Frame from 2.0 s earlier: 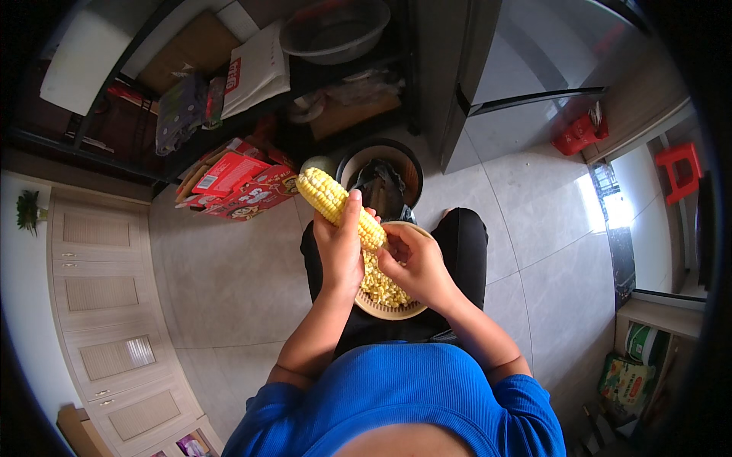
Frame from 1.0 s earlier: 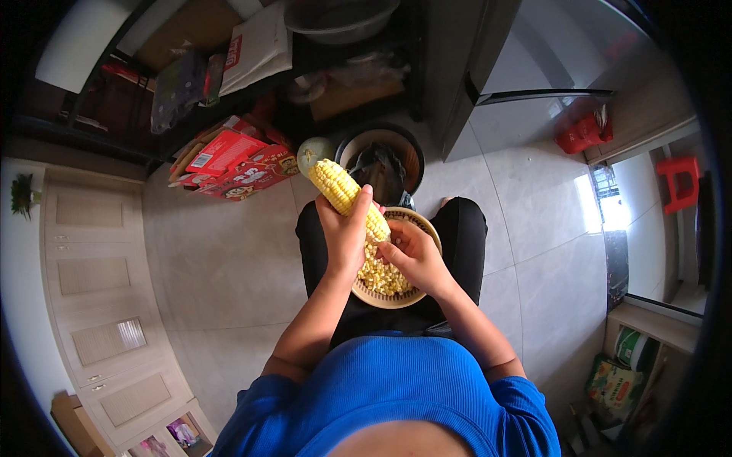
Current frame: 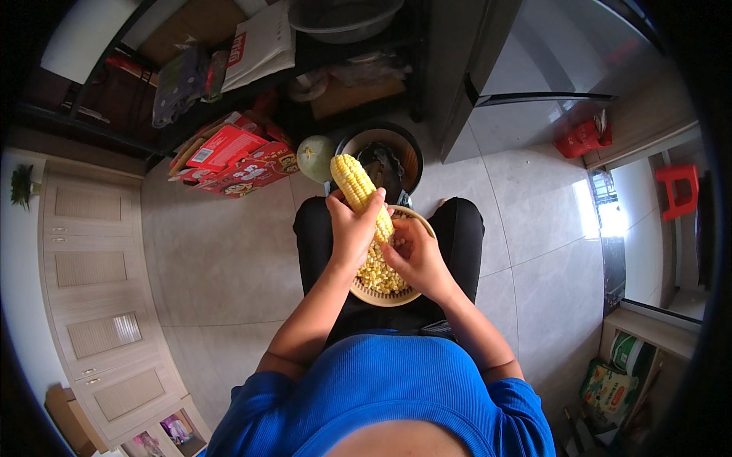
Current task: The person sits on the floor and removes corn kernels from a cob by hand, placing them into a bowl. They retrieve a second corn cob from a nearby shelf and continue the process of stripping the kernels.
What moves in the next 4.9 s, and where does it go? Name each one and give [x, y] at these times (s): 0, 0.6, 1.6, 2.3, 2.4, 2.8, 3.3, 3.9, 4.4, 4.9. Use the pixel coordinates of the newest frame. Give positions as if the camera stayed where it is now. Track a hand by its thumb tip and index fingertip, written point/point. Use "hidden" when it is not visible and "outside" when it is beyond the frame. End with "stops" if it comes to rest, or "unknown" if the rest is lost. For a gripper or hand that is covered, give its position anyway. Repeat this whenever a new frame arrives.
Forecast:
yellow corn cob: [363, 199] [356, 202] [353, 202] [351, 197] [352, 197] [350, 199] stops
left hand: [380, 191]/[361, 187] [376, 192]/[366, 190] [372, 191]/[357, 187] [370, 188]/[357, 183] [369, 188]/[356, 183] [365, 187]/[350, 179] [366, 192]/[357, 181] [366, 193]/[355, 182] [365, 194]/[355, 181] [351, 192]/[350, 181]
right hand: [385, 248]/[390, 227] [385, 248]/[387, 226] [388, 248]/[389, 223] [390, 228]/[385, 221] [390, 228]/[385, 220] [388, 234]/[383, 219] [394, 224]/[383, 220] [390, 230]/[382, 220] stops

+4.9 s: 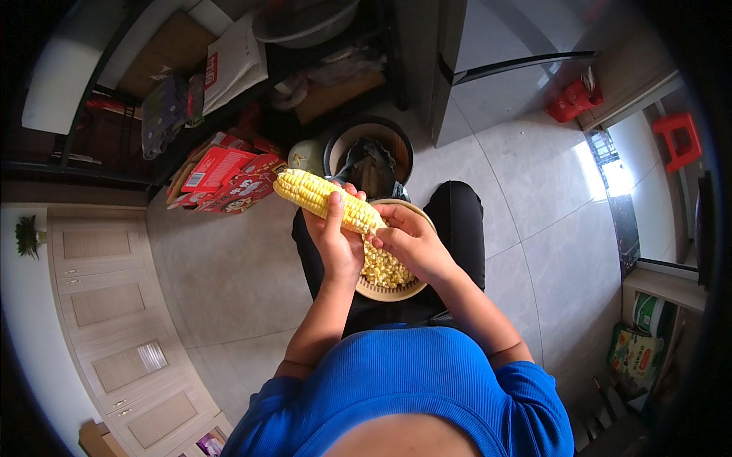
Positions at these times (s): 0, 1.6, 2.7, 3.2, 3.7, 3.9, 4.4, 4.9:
yellow corn cob: [328, 202] [299, 221] [331, 200] [332, 200] [323, 202] [320, 202] [326, 202] [317, 198]
left hand: [333, 194]/[332, 183] [296, 213]/[300, 205] [341, 187]/[336, 178] [346, 191]/[339, 181] [323, 192]/[315, 176] [328, 204]/[315, 179] [320, 204]/[310, 175] [315, 185]/[314, 159]
right hand: [380, 227]/[370, 215] [378, 162]/[371, 155] [378, 223]/[376, 210] [380, 222]/[378, 207] [383, 225]/[371, 209] [382, 218]/[371, 210] [381, 219]/[370, 204] [372, 229]/[371, 223]

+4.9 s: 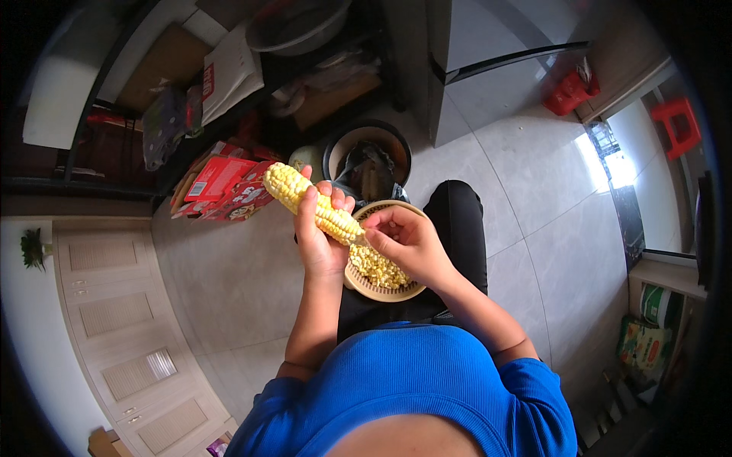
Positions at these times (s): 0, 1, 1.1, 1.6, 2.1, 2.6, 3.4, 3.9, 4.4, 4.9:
yellow corn cob: [313, 205] [319, 214] [316, 213] [317, 211] [319, 210] [314, 213] [297, 208] [317, 197] [321, 203] [312, 205]
left hand: [310, 192]/[309, 166] [309, 213]/[302, 173] [310, 213]/[304, 171] [318, 205]/[310, 168] [314, 196]/[310, 172] [315, 195]/[309, 186] [285, 195]/[296, 196] [311, 187]/[320, 183] [317, 191]/[325, 190] [313, 191]/[315, 189]
right hand: [368, 233]/[367, 227] [376, 237]/[366, 218] [374, 240]/[366, 221] [371, 240]/[367, 224] [372, 246]/[367, 224] [368, 247]/[372, 226] [374, 168]/[370, 167] [368, 222]/[366, 214] [360, 227]/[358, 223] [365, 224]/[362, 218]

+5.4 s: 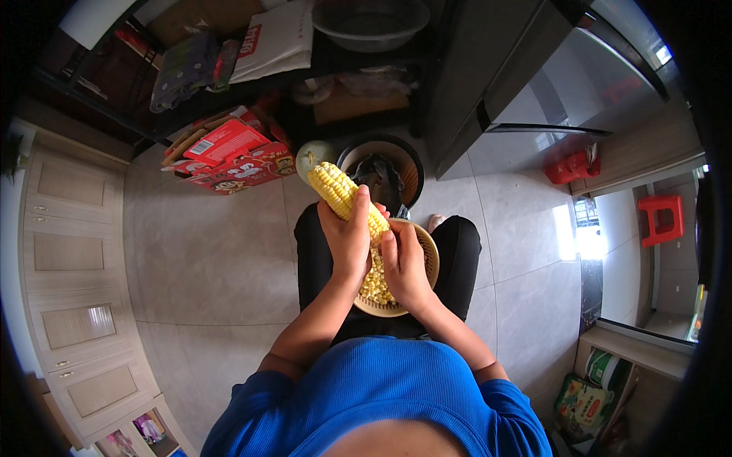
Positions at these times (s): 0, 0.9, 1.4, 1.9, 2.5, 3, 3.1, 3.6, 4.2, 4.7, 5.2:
left hand: [361, 187]/[351, 188] [360, 189]/[356, 188] [362, 197]/[355, 192] [359, 197]/[354, 194] [365, 195]/[359, 193] [367, 197]/[361, 194] [365, 196]/[360, 195] [363, 193]/[358, 193] [371, 201]/[363, 198] [364, 197]/[355, 196] [372, 199]/[361, 195]
right hand: [385, 236]/[387, 226] [398, 221]/[391, 217] [393, 223]/[394, 215] [390, 224]/[392, 214] [391, 222]/[391, 208] [392, 226]/[392, 211] [392, 224]/[389, 214] [391, 242]/[393, 232] [390, 248]/[393, 237] [398, 244]/[395, 233] [394, 243]/[397, 234]

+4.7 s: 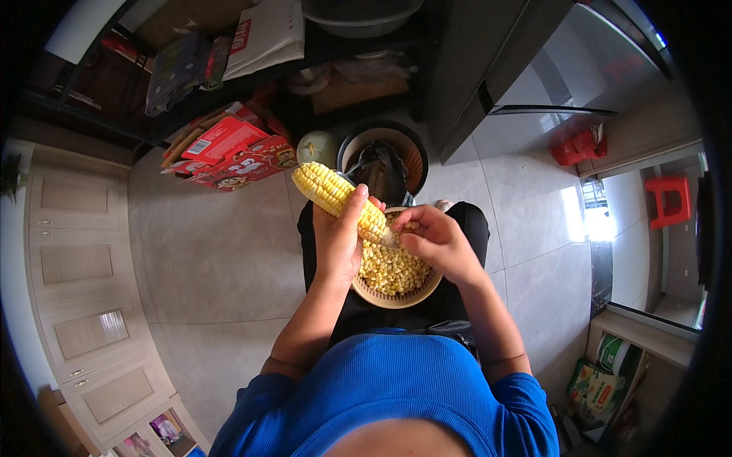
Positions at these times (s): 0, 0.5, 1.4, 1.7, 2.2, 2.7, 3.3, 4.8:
yellow corn cob: [342, 203] [348, 200] [349, 195] [351, 196] [353, 192] [353, 196] [350, 192] [345, 198]
left hand: [364, 188]/[355, 188] [372, 190]/[360, 186] [373, 183]/[360, 181] [373, 182]/[363, 179] [378, 183]/[359, 178] [375, 186]/[363, 183] [377, 182]/[360, 178] [373, 188]/[348, 180]
right hand: [401, 235]/[397, 224] [397, 234]/[400, 225] [403, 225]/[401, 216] [405, 220]/[404, 214] [399, 235]/[401, 225] [402, 230]/[401, 222] [402, 238]/[402, 224] [397, 233]/[403, 226]

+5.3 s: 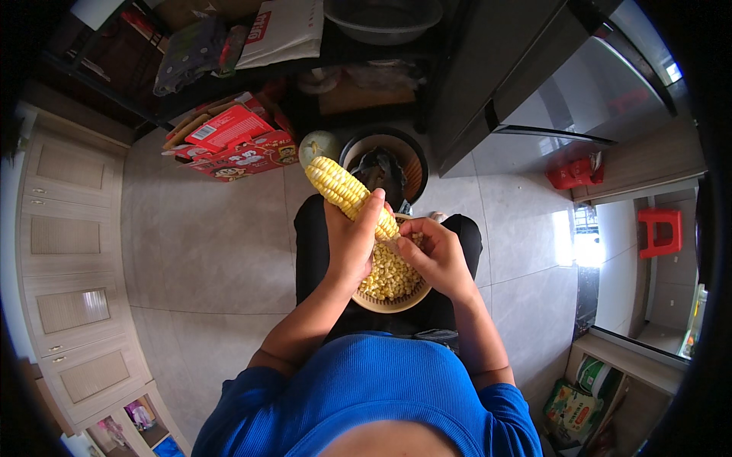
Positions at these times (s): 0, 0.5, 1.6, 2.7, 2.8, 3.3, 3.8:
yellow corn cob: [352, 200] [345, 202] [350, 205] [375, 177] [377, 176] [377, 176] [369, 178]
left hand: [378, 194]/[364, 187] [356, 196]/[354, 184] [370, 202]/[363, 194] [400, 178]/[377, 158] [400, 178]/[380, 160] [396, 175]/[388, 163] [387, 176]/[388, 176]
right hand: [398, 243]/[400, 232] [397, 269]/[393, 251] [388, 247]/[392, 237] [403, 228]/[406, 222] [404, 228]/[406, 222] [410, 228]/[405, 220] [401, 222]/[401, 222]

